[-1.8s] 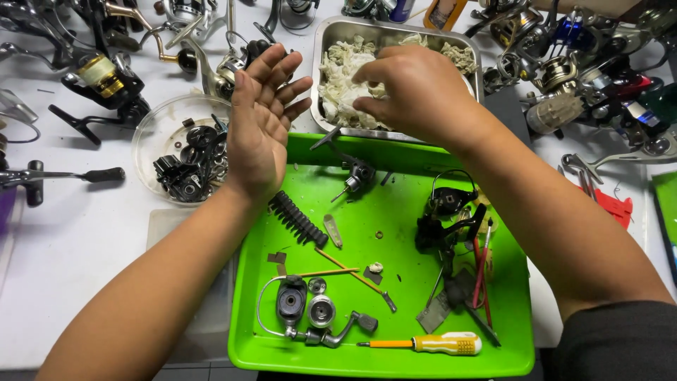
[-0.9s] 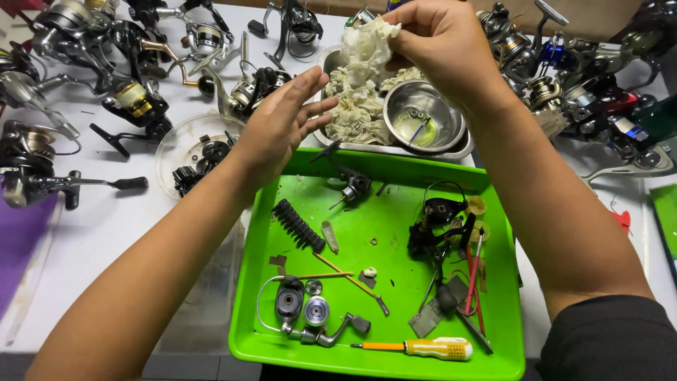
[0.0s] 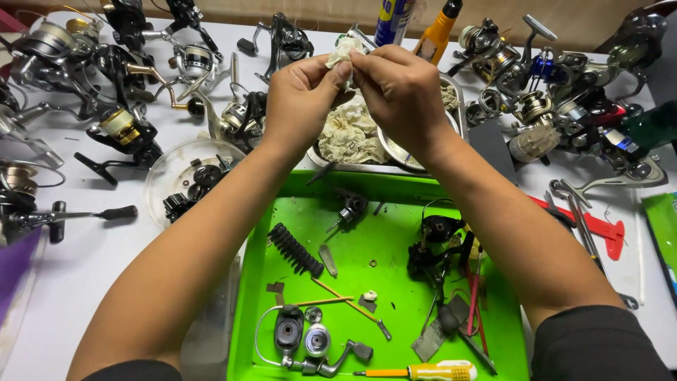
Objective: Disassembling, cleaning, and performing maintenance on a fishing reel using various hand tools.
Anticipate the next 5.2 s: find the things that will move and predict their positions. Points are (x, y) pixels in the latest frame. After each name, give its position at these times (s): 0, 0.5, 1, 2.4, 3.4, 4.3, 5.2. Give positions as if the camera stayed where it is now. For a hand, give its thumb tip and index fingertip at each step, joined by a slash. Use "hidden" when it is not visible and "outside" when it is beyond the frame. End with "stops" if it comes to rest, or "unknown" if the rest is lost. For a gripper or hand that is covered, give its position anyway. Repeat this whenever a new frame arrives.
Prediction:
crumpled white tissue: (345, 53) (355, 61) (340, 84) (347, 72) (340, 61) (357, 56) (345, 114)
left hand: (350, 65)/(360, 63) (335, 54)/(359, 67) (306, 51)/(364, 71) (281, 39)/(320, 31) (340, 72)/(343, 48) (356, 68)/(359, 63) (294, 145)/(301, 125)
right hand: (352, 64)/(350, 57) (360, 62)/(354, 52) (347, 70)/(327, 56) (353, 63)/(342, 55) (360, 87)/(342, 59) (355, 63)/(347, 47) (334, 195)/(331, 142)

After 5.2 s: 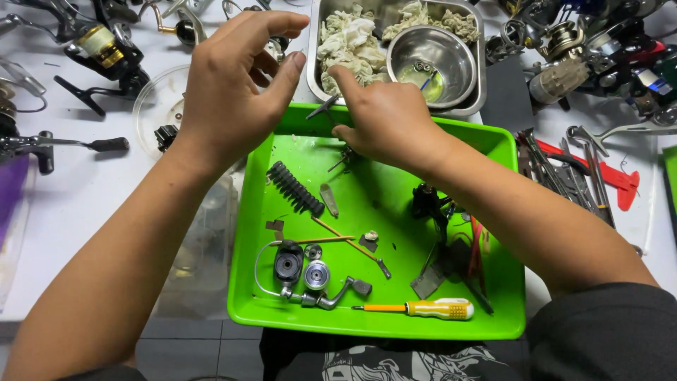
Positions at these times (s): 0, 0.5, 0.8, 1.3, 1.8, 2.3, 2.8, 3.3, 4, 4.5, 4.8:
grey reel body with foot: (347, 148) (353, 119) (365, 87) (335, 92) (327, 76) (336, 83) (334, 82) (335, 85) (351, 101) stops
tiny dark screw: hidden (347, 171) (347, 171) (347, 171) hidden hidden hidden hidden (389, 119) (379, 109) (375, 110)
left hand: (296, 56)/(305, 30) (295, 49)/(291, 28) (359, 116)/(355, 72) (356, 130)/(348, 110) (334, 100)/(326, 77) (342, 109)/(337, 83) (340, 107)/(335, 85) (340, 109)/(337, 82) (356, 121)/(352, 93) stops
right hand: (339, 131)/(337, 71) (357, 108)/(341, 72) (362, 87)/(357, 42) (341, 95)/(352, 60) (354, 173)/(362, 172) (358, 173)/(367, 171) (356, 170)/(361, 163) (354, 171)/(365, 170) (396, 121)/(392, 114) (384, 115)/(385, 107) (381, 115)/(383, 109)

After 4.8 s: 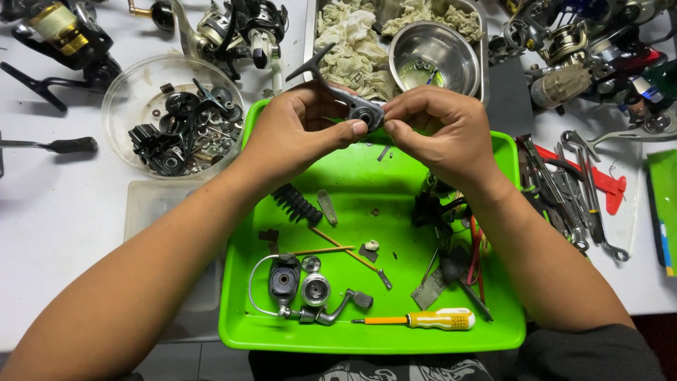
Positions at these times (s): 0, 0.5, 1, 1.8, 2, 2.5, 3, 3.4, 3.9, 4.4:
grey reel body with foot: (359, 109) (359, 109) (357, 109) (354, 122) (355, 123) (355, 123) (354, 122) (355, 125) (363, 141) (364, 150)
tiny dark screw: (383, 120) (382, 120) (381, 120) hidden hidden hidden hidden hidden hidden (371, 154)
left hand: (364, 129)/(358, 101) (367, 128)/(357, 99) (364, 127)/(357, 101) (359, 138)/(353, 106) (357, 141)/(355, 106) (357, 140)/(355, 106) (356, 142)/(356, 107) (358, 143)/(357, 108) (364, 158)/(367, 123) (367, 173)/(371, 141)
right hand: (387, 123)/(389, 117) (385, 125)/(390, 116) (384, 126)/(387, 116) (396, 158)/(402, 154) (395, 159)/(398, 156) (396, 157)/(402, 151) (388, 150)/(400, 154) (400, 146)/(402, 142) (400, 131)/(395, 123) (372, 153)/(372, 147)

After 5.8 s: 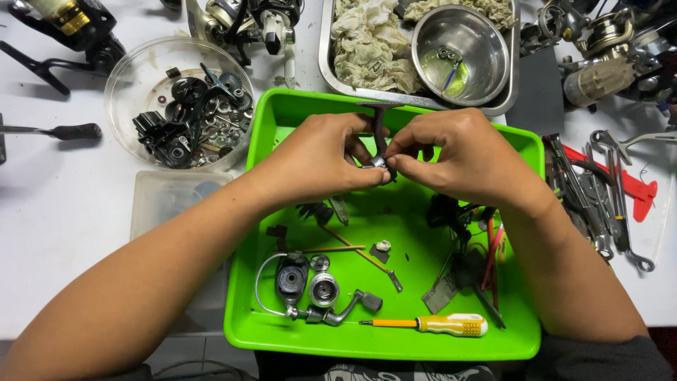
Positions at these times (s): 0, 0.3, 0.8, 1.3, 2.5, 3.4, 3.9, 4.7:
grey reel body with foot: (380, 155) (379, 155) (373, 128) (370, 120) (371, 112) (374, 108) (374, 109) (372, 115)
tiny dark screw: (386, 159) (384, 157) hidden hidden (386, 134) (384, 130) (381, 131) hidden
left hand: (382, 169)/(380, 127) (384, 167)/(382, 131) (371, 143)/(374, 107) (372, 138)/(370, 100) (379, 126)/(368, 106) (383, 119)/(372, 102) (381, 117)/(368, 101) (374, 128)/(368, 99)
right hand: (394, 160)/(387, 154) (393, 157)/(388, 151) (431, 123)/(418, 114) (406, 145)/(412, 142) (393, 132)/(390, 128) (396, 121)/(393, 130) (394, 124)/(392, 135) (535, 180)/(516, 159)

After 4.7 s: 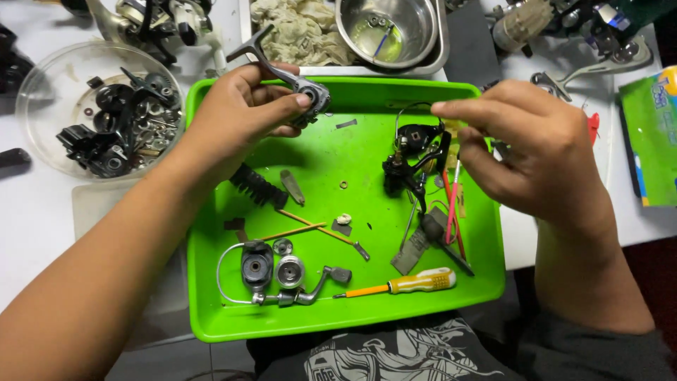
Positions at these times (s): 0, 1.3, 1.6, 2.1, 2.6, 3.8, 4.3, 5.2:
yellow-orange screwdriver: (403, 285) (404, 283) (420, 279) (413, 121) (389, 120) (382, 136) (384, 132) (377, 121)
left hand: (306, 102)/(299, 76) (315, 110)/(301, 83) (315, 107)/(303, 79) (317, 112)/(316, 91) (319, 113)/(316, 92) (319, 118)/(316, 96) (318, 115)/(315, 93) (312, 115)/(314, 91)
right hand: (462, 125)/(439, 107) (415, 279)/(437, 280) (443, 283)/(447, 271) (429, 132)/(426, 102) (403, 126)/(396, 104) (387, 148)/(393, 131) (381, 146)/(390, 128) (375, 123)/(385, 119)

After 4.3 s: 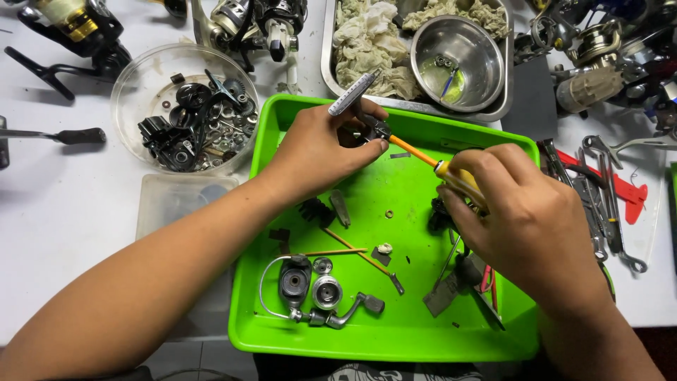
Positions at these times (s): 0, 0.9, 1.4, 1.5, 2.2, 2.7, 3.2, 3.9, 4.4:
right hand: (444, 186)/(458, 171) (445, 164)/(454, 162) (443, 183)/(453, 152) (449, 171)/(455, 164) (441, 167)/(448, 161) (438, 167)/(447, 154) (444, 174)/(443, 163) (442, 186)/(445, 171) (436, 176)/(437, 164)

